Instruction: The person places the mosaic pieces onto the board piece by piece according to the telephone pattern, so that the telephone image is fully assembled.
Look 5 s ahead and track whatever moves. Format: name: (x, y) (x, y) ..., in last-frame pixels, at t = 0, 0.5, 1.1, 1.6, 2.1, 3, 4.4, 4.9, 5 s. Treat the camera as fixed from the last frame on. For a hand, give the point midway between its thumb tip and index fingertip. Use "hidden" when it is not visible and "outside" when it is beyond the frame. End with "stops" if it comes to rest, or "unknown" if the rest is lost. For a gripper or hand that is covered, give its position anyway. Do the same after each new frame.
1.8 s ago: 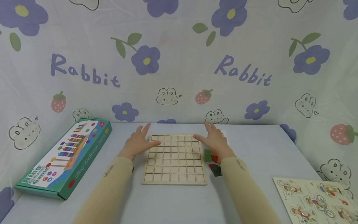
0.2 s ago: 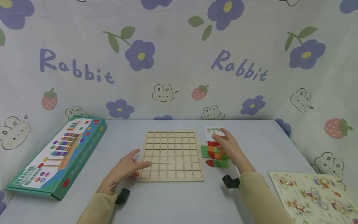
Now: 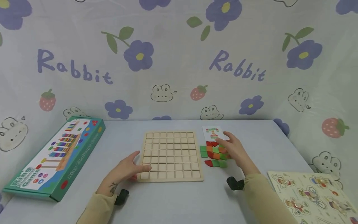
light green square tile: (223, 164) (223, 164) (223, 163) (223, 164) (222, 163) (186, 145) stops
left hand: (151, 155) (152, 159) (150, 163) stops
right hand: (220, 133) (223, 156) (222, 159) (224, 162) (221, 158) (190, 140) (191, 142) (197, 139) (200, 142)

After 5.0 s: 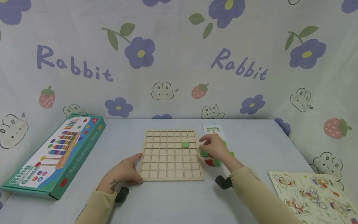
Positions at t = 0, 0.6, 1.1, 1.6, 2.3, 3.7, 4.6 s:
red quarter-circle tile: (209, 162) (208, 161) (207, 162) (203, 140) (189, 132) (184, 139) (185, 140)
right hand: (201, 142) (208, 158) (208, 160) (203, 138) (193, 130) (188, 136) (219, 134)

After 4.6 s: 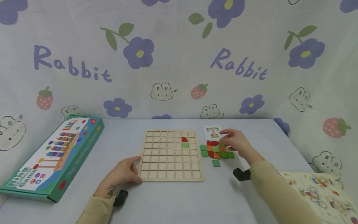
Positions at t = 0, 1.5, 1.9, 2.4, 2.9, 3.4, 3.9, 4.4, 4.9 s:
bright green square tile: (230, 155) (230, 150) (209, 135) (185, 134) (180, 139) stops
right hand: (219, 134) (228, 147) (210, 134) (188, 133) (184, 136) (182, 137) (184, 133) (212, 134) (225, 148)

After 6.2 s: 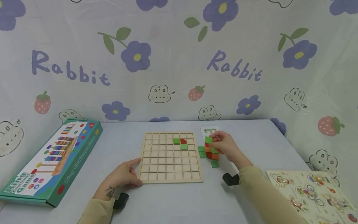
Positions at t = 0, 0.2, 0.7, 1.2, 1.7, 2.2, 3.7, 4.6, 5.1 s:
bright green square tile: (209, 140) (196, 139) (174, 136) (170, 140) stops
green square tile: (215, 164) (215, 164) hidden hidden hidden hidden (215, 165) (198, 149) (173, 138)
right hand: (210, 139) (199, 138) (180, 135) (176, 138) (175, 138) (189, 132) (214, 161) (200, 147) (176, 136)

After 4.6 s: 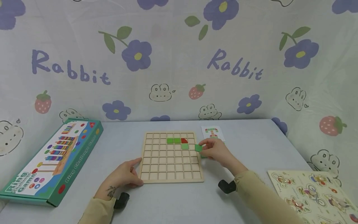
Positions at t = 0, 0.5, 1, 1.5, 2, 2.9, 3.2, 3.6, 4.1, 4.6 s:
green square tile: (199, 148) (173, 137) (165, 140) stops
right hand: (200, 146) (177, 136) (169, 136) (168, 136) (168, 137) (204, 133) (214, 140) (215, 140) (214, 141) (213, 143)

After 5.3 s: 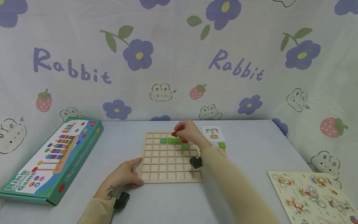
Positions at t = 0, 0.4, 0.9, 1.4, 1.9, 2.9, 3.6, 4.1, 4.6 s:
red quarter-circle tile: (175, 134) (159, 138) (156, 140) stops
light green square tile: (222, 145) (222, 145) (222, 145) (222, 145) (222, 145) (222, 145) (222, 145) (222, 144) (208, 134)
right hand: (180, 131) (165, 134) (162, 136) (161, 137) (160, 133) (222, 140) (224, 142) (224, 143) (210, 133)

